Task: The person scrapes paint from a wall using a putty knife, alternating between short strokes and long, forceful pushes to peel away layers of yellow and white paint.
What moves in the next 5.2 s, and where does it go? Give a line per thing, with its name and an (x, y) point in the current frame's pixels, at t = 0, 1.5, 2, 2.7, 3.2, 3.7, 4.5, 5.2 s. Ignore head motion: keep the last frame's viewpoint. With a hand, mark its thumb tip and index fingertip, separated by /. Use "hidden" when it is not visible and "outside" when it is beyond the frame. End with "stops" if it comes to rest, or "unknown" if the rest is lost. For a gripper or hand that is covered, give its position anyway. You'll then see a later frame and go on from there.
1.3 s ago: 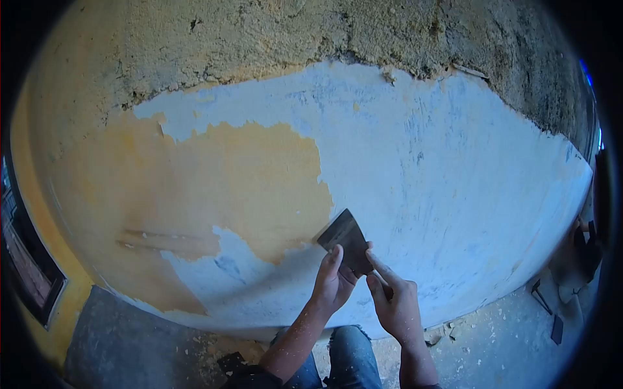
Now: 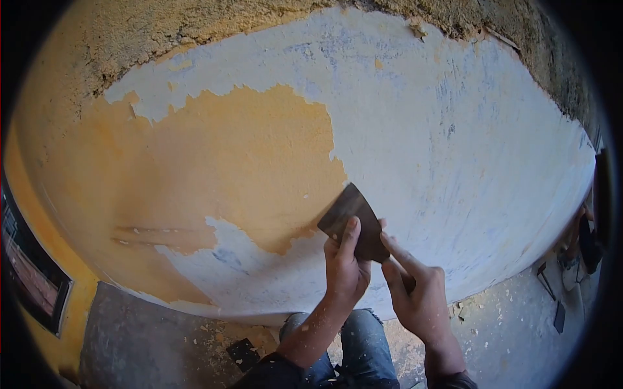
wide metal putty knife: (366, 236) (356, 204) (357, 200) (363, 187) (356, 178) (354, 180) (362, 286) (348, 253)
left hand: (350, 221)/(362, 213) (334, 180)/(346, 169) (343, 177)/(358, 167) (338, 165)/(354, 153) (334, 158)/(349, 147) (329, 157)/(347, 145) (349, 275)/(359, 266) (337, 241)/(348, 241)
right hand: (390, 268)/(388, 235) (389, 240)/(383, 198) (389, 235)/(401, 208) (401, 222)/(421, 219) (396, 209)/(414, 205) (396, 207)/(415, 205) (382, 317)/(393, 304) (364, 285)/(365, 277)

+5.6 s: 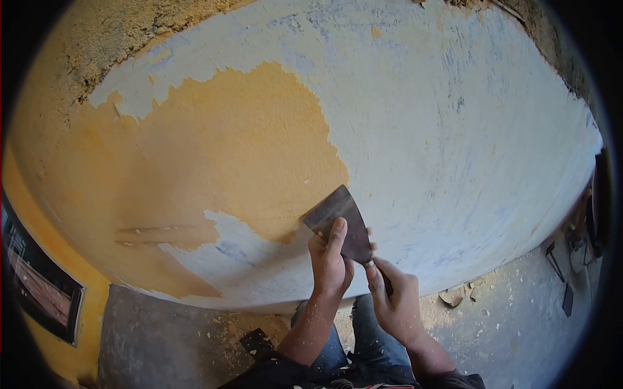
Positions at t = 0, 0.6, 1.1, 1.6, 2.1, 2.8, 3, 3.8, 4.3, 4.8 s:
wide metal putty knife: (352, 236) (352, 234) (359, 238) (363, 236) (361, 229) (354, 213) (351, 216) (332, 178) (346, 264) (345, 259)
left hand: (337, 223)/(348, 220) (339, 220)/(349, 218) (344, 220)/(355, 219) (349, 215)/(360, 214) (346, 216)/(357, 212) (333, 191)/(346, 187) (332, 186)/(344, 184) (309, 146)/(331, 145) (337, 250)/(345, 249) (335, 240)/(344, 241)
right hand: (371, 270)/(369, 266) (371, 272)/(369, 264) (378, 276)/(374, 270) (383, 271)/(379, 265) (384, 266)/(378, 260) (377, 253)/(373, 250) (374, 257)/(368, 250) (360, 227)/(351, 223) (360, 296)/(359, 286) (358, 287)/(355, 283)

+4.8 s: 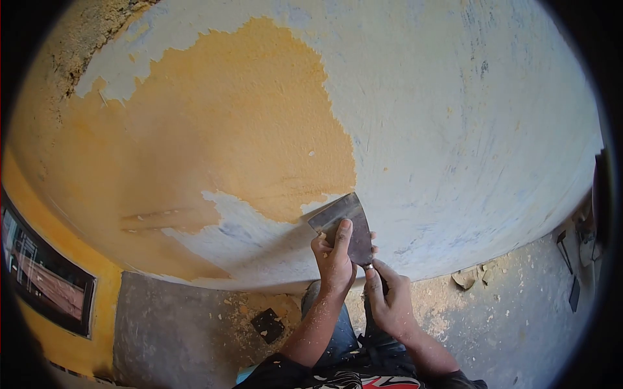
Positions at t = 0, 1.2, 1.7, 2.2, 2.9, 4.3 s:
wide metal putty knife: (357, 240) (354, 241) (353, 233) (347, 238) (326, 228) (341, 239)
left hand: (346, 220)/(356, 220) (342, 219)/(351, 220) (340, 220)/(351, 220) (332, 220)/(342, 220) (308, 216)/(326, 215) (321, 222)/(337, 220)
right hand: (371, 272)/(367, 267) (368, 274)/(369, 261) (366, 273)/(368, 261) (363, 274)/(364, 261) (347, 269)/(346, 256) (360, 276)/(361, 261)

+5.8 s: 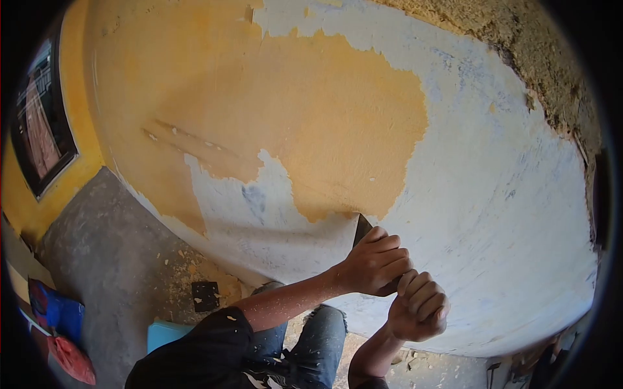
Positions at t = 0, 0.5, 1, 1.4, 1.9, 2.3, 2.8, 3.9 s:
wide metal putty knife: (368, 236) (355, 228) (344, 228) (353, 233) (348, 231) (328, 228) (309, 226) (304, 223)
left hand: (407, 271)/(412, 263) (390, 272)/(380, 269) (383, 269)/(373, 266) (386, 283)/(375, 280) (384, 275)/(377, 272) (364, 274)/(354, 269) (355, 270)/(349, 265) (346, 266)/(332, 264)
right hand: (445, 310)/(421, 318) (418, 317)/(400, 316) (394, 305)/(385, 308) (397, 321)/(393, 319) (406, 320)/(396, 319) (363, 316)/(362, 313) (360, 296)/(358, 299) (339, 292)/(345, 295)

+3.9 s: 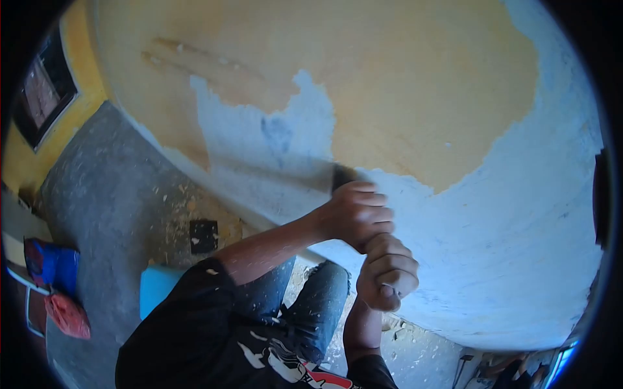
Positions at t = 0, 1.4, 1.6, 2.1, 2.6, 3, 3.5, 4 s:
wide metal putty knife: (345, 179) (305, 225) (319, 233) (325, 219) (324, 220) (321, 205) (325, 212) (331, 204)
left hand: (383, 241)/(370, 237) (309, 274)/(314, 270) (263, 237)/(262, 203) (322, 200)/(330, 201) (317, 192)/(326, 198) (317, 179)/(327, 189) (321, 185)/(331, 194) (323, 177)/(333, 183)
right hand: (384, 286)/(383, 282) (306, 287)/(306, 276) (317, 277)/(322, 257) (313, 257)/(320, 240) (313, 259)/(323, 241) (308, 259)/(319, 239) (314, 260)/(325, 242) (324, 249)/(334, 230)

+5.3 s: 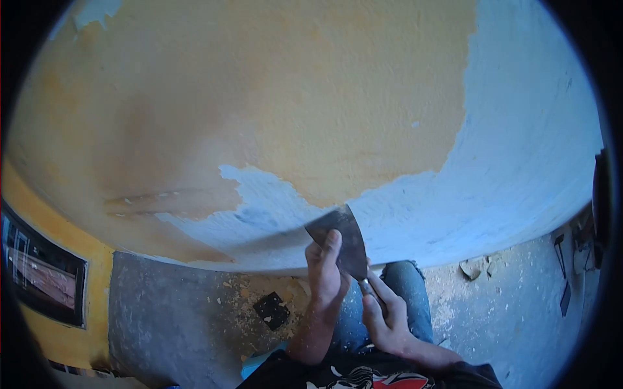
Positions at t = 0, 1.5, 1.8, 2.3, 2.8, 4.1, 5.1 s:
wide metal putty knife: (350, 251) (347, 258) (347, 255) (383, 255) (417, 236) (383, 246) (347, 286)
left hand: (329, 232)/(346, 230) (323, 238)/(339, 236) (320, 234)/(336, 234) (342, 256)/(365, 229) (391, 228)/(411, 217) (361, 236)/(372, 225) (319, 274)/(327, 252)
right hand: (367, 300)/(368, 271) (368, 302)/(365, 276) (369, 299)/(367, 273) (411, 300)/(409, 276) (459, 273)/(453, 246) (424, 285)/(415, 260) (389, 318)/(384, 292)

